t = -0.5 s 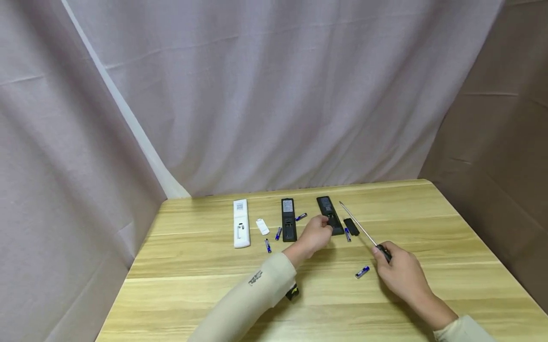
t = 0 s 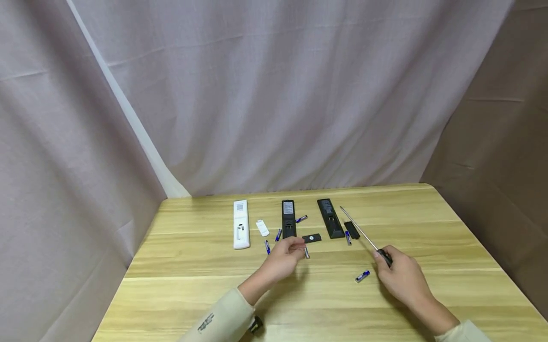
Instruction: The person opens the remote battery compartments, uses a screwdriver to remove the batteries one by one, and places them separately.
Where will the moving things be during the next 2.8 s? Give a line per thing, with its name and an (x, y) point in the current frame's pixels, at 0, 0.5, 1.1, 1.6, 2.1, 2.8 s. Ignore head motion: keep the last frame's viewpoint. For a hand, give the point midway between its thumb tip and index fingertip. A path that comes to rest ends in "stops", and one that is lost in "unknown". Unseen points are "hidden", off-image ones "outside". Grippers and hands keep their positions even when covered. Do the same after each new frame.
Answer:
screwdriver with black and yellow handle: (371, 242) (373, 242) (380, 241) (387, 229) (390, 220) (389, 220)
left hand: (314, 244) (282, 248) (282, 244) (277, 246) (273, 247) (272, 250)
right hand: (382, 254) (387, 254) (394, 254) (397, 235) (398, 224) (400, 226)

